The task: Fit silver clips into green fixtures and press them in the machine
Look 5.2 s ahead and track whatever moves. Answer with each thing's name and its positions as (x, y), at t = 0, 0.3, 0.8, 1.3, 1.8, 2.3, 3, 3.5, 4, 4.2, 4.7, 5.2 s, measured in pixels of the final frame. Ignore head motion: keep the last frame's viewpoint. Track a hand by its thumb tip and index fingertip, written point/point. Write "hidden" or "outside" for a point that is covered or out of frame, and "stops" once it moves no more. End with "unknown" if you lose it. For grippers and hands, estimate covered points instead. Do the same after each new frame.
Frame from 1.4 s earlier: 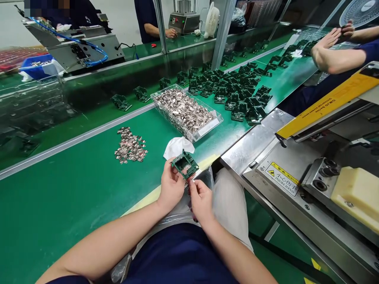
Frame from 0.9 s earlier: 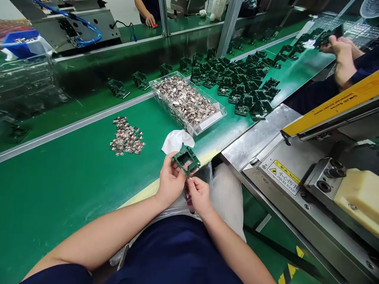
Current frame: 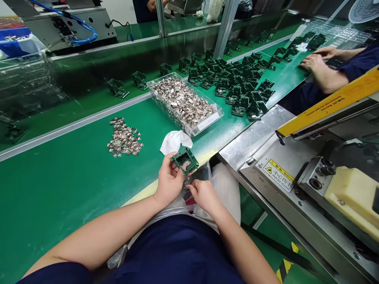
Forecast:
green plastic fixture: (185, 161) (183, 161) (188, 170) (193, 177) outside outside outside hidden hidden hidden hidden hidden
green plastic fixture: hidden hidden outside outside outside outside (243, 186) (215, 151) (107, 96) (117, 94) stops
green plastic fixture: (12, 133) (12, 133) (12, 133) (12, 133) (12, 133) (12, 133) (12, 133) (12, 133) (12, 133) (12, 133) (7, 120) (24, 130)
left hand: (188, 164)/(179, 157) (187, 164)/(179, 156) (188, 175)/(185, 163) (190, 181)/(190, 168) (309, 236)/(347, 208) outside (248, 202)/(259, 182) (203, 161)/(212, 137) (109, 95)/(92, 87) (91, 112)/(72, 103) (46, 125)/(4, 123) (50, 136)/(10, 134)
right hand: (189, 185)/(191, 194) (204, 186)/(198, 185) (196, 175)/(194, 175) (196, 175)/(203, 175) (336, 257)/(372, 258) outside unknown

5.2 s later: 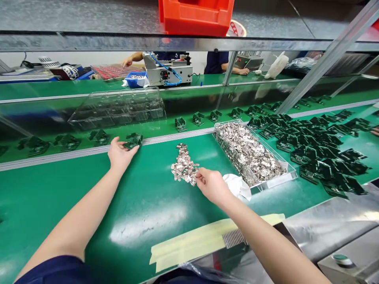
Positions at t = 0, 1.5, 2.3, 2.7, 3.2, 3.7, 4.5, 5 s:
green plastic fixture: (133, 141) (200, 201) (235, 231) (231, 230) (230, 236) (248, 237) (259, 219) (260, 219)
small silver clip: (196, 175) (231, 221) hidden hidden hidden hidden hidden hidden
left hand: (138, 147)/(120, 139) (207, 217)/(195, 193) (234, 238)/(234, 218) (230, 231)/(227, 215) (229, 235)/(227, 220) (257, 244)/(242, 222) (269, 228)/(250, 211) (272, 230)/(252, 212)
right hand: (200, 178)/(197, 179) (236, 219)/(234, 218) (239, 234)/(236, 235) (236, 233)/(237, 231) (236, 236)/(241, 243) (271, 265)/(262, 259) (250, 246)/(241, 253) (248, 250)/(242, 256)

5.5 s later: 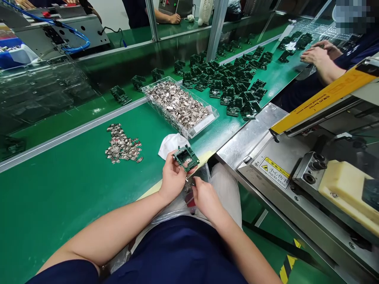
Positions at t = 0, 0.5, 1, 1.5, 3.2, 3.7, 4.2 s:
green plastic fixture: hidden outside outside outside (250, 186) (212, 149) (88, 100)
green plastic fixture: (187, 159) (192, 168) (198, 173) (204, 176) outside hidden hidden
left hand: (192, 161)/(183, 155) (191, 172)/(187, 161) (194, 180)/(192, 166) (205, 182)/(203, 169) (251, 201)/(263, 181) (205, 165)/(209, 142) (92, 103)/(72, 95)
right hand: (195, 186)/(191, 182) (211, 179)/(208, 179) (198, 174)/(199, 177) (212, 189)/(220, 167) unknown

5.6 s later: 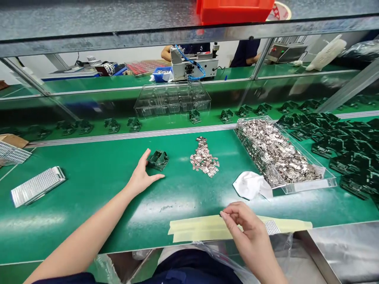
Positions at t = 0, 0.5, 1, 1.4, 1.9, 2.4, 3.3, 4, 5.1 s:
green plastic fixture: (158, 160) (178, 169) (247, 218) (250, 224) (247, 226) (254, 243) (284, 227) (280, 228) hidden
small silver clip: (221, 213) (233, 225) (255, 228) hidden hidden hidden hidden hidden hidden
left hand: (163, 171)/(151, 148) (182, 180)/(177, 162) (253, 231)/(249, 206) (248, 227)/(247, 210) (249, 227)/(245, 211) (257, 242)/(251, 224) (290, 235)/(276, 214) (286, 238)/(275, 218) unknown
right hand: (223, 213)/(222, 217) (239, 226)/(237, 231) (259, 230)/(256, 232) (252, 227)/(251, 230) (254, 228)/(255, 232) (277, 261)/(271, 257) (305, 263)/(299, 260) (285, 233)/(281, 237) unknown

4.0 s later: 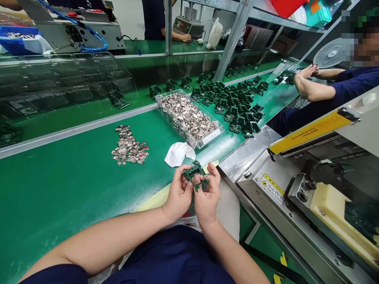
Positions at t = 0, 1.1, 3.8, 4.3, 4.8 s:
green plastic fixture: (361, 221) outside (136, 95) stops
green plastic fixture: (195, 174) outside hidden hidden hidden
green plastic fixture: (9, 134) hidden (23, 125) (25, 131) (55, 169)
left hand: (196, 179)/(191, 169) outside (41, 130)/outside (27, 127)/(6, 120) (71, 186)/(24, 153)
right hand: (197, 176)/(197, 180) outside (153, 147)/(150, 147) (149, 197)/(145, 195) (145, 224)/(141, 218)

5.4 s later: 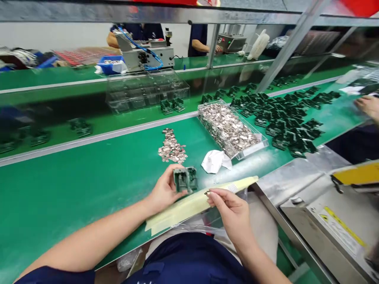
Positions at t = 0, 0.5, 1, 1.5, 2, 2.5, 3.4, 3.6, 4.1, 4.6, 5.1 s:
green plastic fixture: (185, 180) (203, 189) (203, 191) (204, 196) (196, 183) (204, 178) (232, 177) (232, 177) (233, 177) (232, 184) (235, 188)
strip of silver pins: (231, 189) (231, 189) (231, 189) (231, 189) (217, 198) (216, 197) (216, 208) (215, 209) (212, 208) (221, 208) hidden
left hand: (191, 190)/(182, 169) (208, 198)/(202, 179) (203, 194)/(201, 182) (204, 197)/(202, 186) (199, 185)/(191, 174) (211, 182)/(202, 172) (231, 181)/(231, 169) (232, 181)/(231, 169) (232, 181)/(231, 169) (233, 187)/(229, 175) (231, 192)/(232, 179)
right hand: (211, 194)/(208, 194) (208, 191)/(206, 194) (207, 192)/(209, 194) (206, 196)/(210, 201) (225, 202)/(223, 189) (218, 199)/(218, 198) (219, 212)/(212, 218) (218, 213)/(214, 220) (218, 214)/(214, 220) (249, 205)/(243, 202) (239, 191)/(236, 193)

